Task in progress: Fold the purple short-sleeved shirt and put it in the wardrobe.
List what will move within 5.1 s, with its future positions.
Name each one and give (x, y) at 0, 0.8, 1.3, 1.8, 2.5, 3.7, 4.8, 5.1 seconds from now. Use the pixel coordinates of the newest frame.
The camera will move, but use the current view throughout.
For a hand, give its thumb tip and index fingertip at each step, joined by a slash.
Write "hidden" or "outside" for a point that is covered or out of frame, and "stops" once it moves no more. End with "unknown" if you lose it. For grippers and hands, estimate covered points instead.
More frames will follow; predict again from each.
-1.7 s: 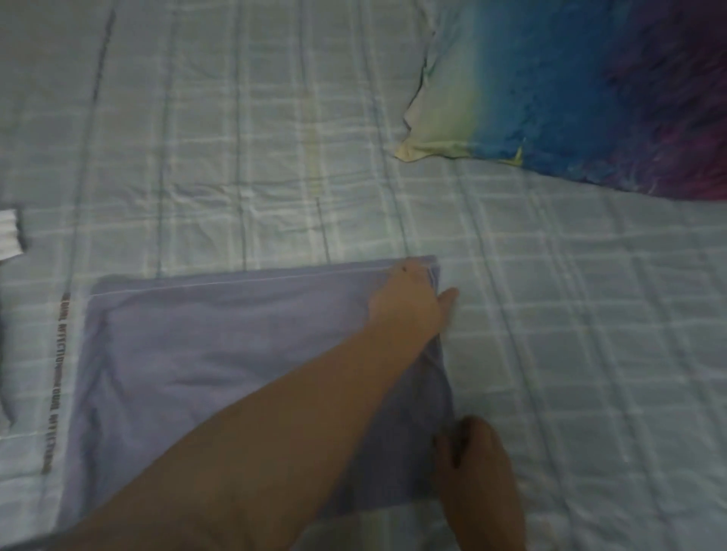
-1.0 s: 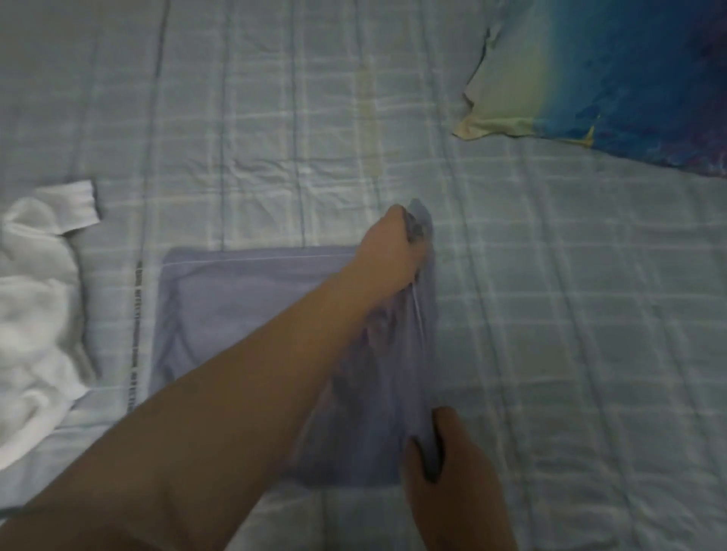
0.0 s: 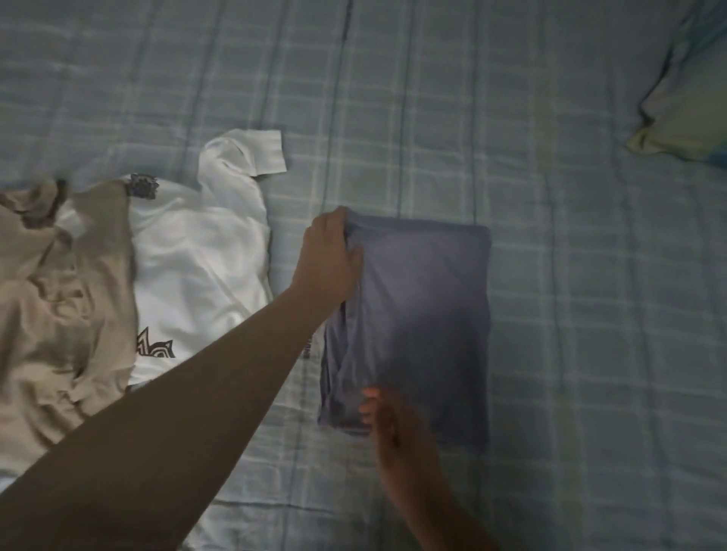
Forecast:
purple short-sleeved shirt: (409, 329) (410, 339) (413, 476) (418, 485) (411, 427) (439, 471) hidden hidden
left hand: (353, 246)/(344, 217) (344, 418)/(379, 370) outside/(386, 545) (334, 471)/(340, 454) (392, 426)/(382, 379) (367, 431)/(347, 414) unknown
right hand: (375, 400)/(359, 393) (465, 450)/(450, 386) outside/(466, 543) (533, 474)/(515, 469) (442, 424)/(452, 380) (516, 420)/(516, 427) unknown

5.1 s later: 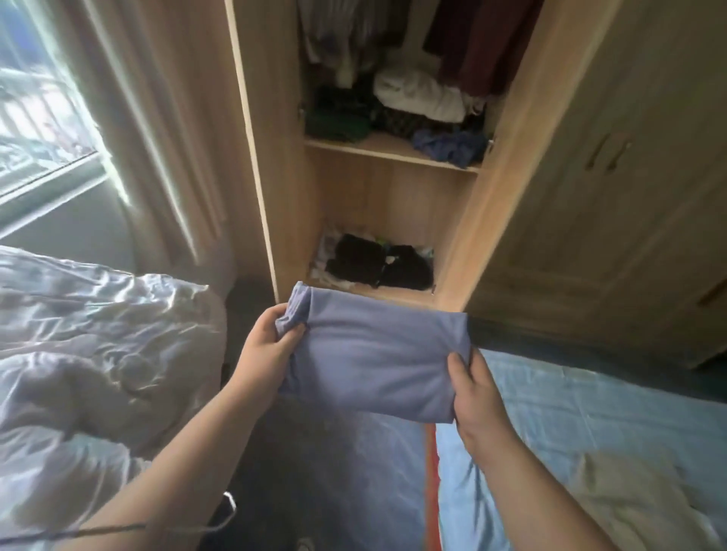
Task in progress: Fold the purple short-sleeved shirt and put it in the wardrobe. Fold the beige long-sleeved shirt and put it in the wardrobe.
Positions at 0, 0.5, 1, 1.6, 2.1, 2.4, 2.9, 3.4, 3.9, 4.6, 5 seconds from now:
purple short-sleeved shirt: (375, 354) (371, 235) (400, 164) (392, 122) (396, 126) (398, 129) (399, 127) (397, 119) hidden hidden hidden
left hand: (306, 324)/(303, 308) (322, 229)/(324, 223) (360, 160)/(360, 156) (368, 120)/(366, 121) (370, 130)/(365, 128) (388, 139)/(385, 139) (389, 135)/(386, 136) (427, 155)/(435, 152) (500, 281)/(530, 296) (616, 443)/(631, 447) (617, 518)/(620, 517)
right hand: (450, 352)/(445, 339) (423, 241)/(421, 238) (435, 166)/(433, 177) (422, 134)/(422, 140) (420, 140)/(423, 138) (408, 137)/(414, 136) (412, 136)/(419, 141) (446, 170)/(458, 173) (501, 304)/(539, 323) (624, 495)/(663, 522) outside

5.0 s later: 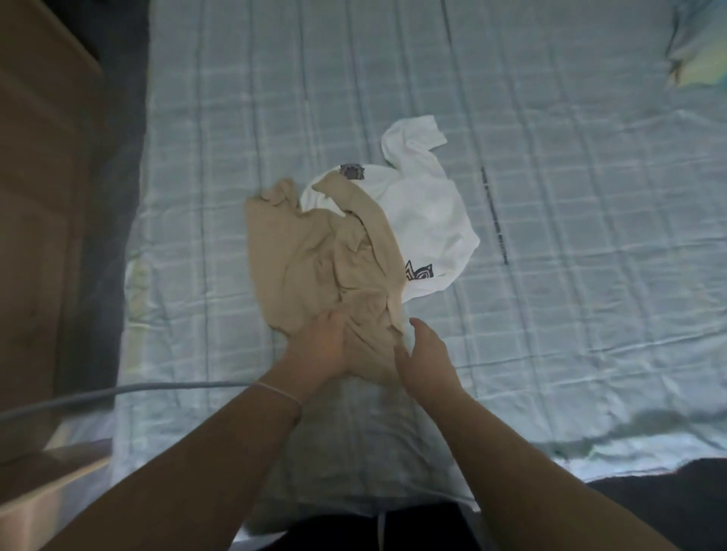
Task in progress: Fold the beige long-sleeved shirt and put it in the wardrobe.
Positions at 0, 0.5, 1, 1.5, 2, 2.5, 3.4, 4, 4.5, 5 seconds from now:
beige long-sleeved shirt: (329, 276) (331, 262) (386, 306) (498, 499) outside hidden outside hidden hidden hidden
left hand: (350, 339)/(343, 322) (368, 323)/(356, 303) (417, 328)/(413, 330) (444, 525)/(486, 502) unknown
right hand: (396, 347)/(411, 323) (382, 332)/(383, 334) (444, 378)/(433, 376) (621, 530)/(593, 490) unknown

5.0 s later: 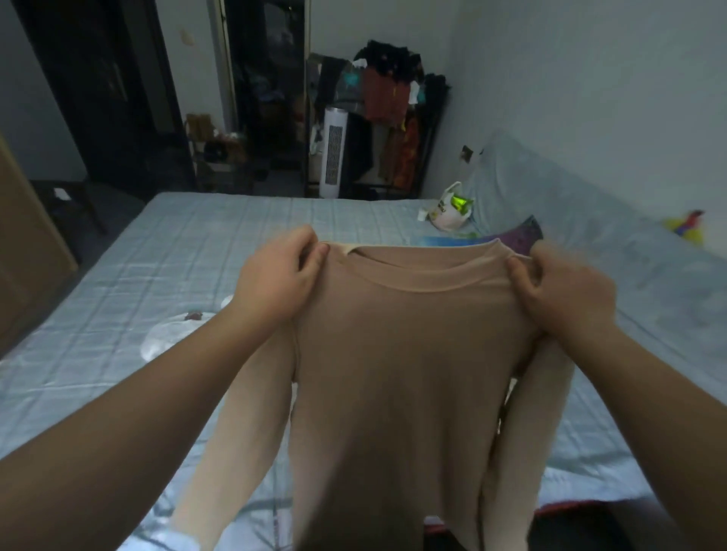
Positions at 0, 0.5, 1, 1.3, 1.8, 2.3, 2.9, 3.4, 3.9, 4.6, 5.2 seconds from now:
beige long-sleeved shirt: (403, 403) (424, 350) (390, 359) (385, 355) (386, 360) (392, 368) (394, 368) (394, 369) (392, 367) (377, 365) (328, 344)
left hand: (322, 244)/(310, 257) (365, 270)/(358, 276) (347, 309)/(340, 313) (346, 315)/(339, 313) (365, 330)/(354, 319) (369, 379)/(365, 370) (369, 453)/(356, 453) (344, 454)/(343, 454) (340, 455)/(335, 452) (264, 454)/(259, 455) (197, 395)/(196, 397)
right hand: (513, 256)/(542, 272) (454, 275)/(469, 282) (403, 306)/(412, 308) (398, 312)/(404, 312) (394, 327)/(397, 314) (417, 371)/(413, 361) (470, 433)/(469, 428) (472, 437)/(471, 431) (462, 428)/(462, 417) (315, 412)/(307, 401) (242, 397)/(244, 385)

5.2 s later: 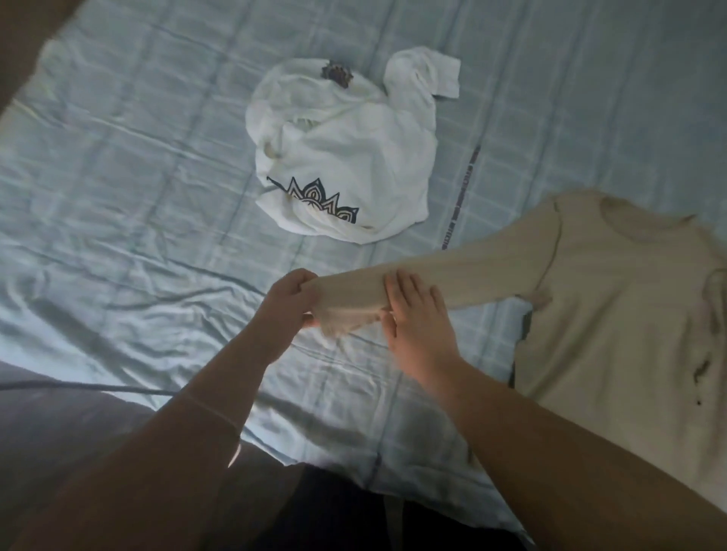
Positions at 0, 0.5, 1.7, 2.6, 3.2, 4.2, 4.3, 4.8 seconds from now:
beige long-sleeved shirt: (619, 352) (580, 330) (587, 322) (665, 363) (632, 359) (666, 383) (673, 386) outside
left hand: (323, 291)/(321, 296) (305, 300)/(306, 307) (302, 281)/(303, 283) (571, 269)/(570, 263) outside outside outside outside
right hand: (387, 313)/(394, 281) (368, 329)/(375, 298) (440, 253)/(451, 224) (599, 313)/(602, 288) (702, 353)/(715, 325) outside outside outside

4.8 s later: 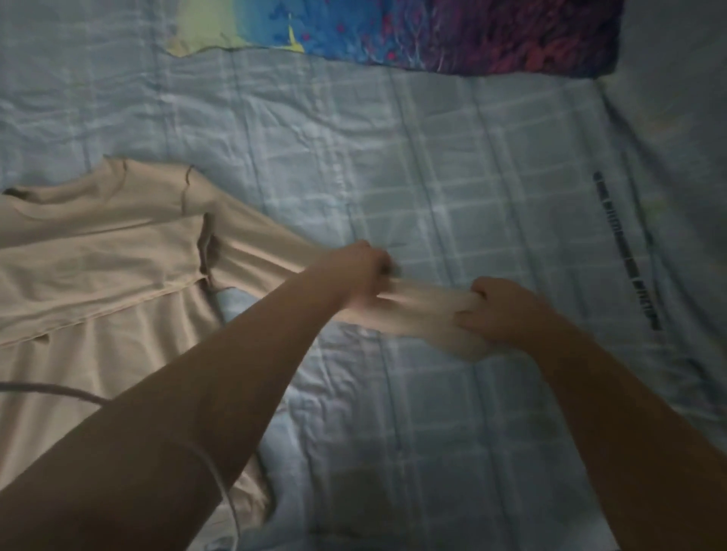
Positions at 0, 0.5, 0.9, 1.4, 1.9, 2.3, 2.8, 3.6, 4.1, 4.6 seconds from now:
beige long-sleeved shirt: (102, 352) (120, 323) (134, 319) (136, 318) (55, 360) (52, 355) (50, 340) (102, 337) (103, 336) (97, 347)
left hand: (387, 281)/(388, 268) (388, 188)/(385, 188) (387, 237)/(387, 218) (423, 240)/(420, 239) (229, 232)/(234, 238) outside outside (93, 279)/(86, 238) (89, 293)/(76, 249) (8, 303)/outside
right hand: (453, 317)/(470, 305) (501, 234)/(496, 235) (497, 260)/(506, 261) (487, 239)/(488, 254) (270, 266)/(275, 226) outside outside (198, 194)/(205, 188) (147, 264)/(144, 226) (124, 280)/(125, 238)

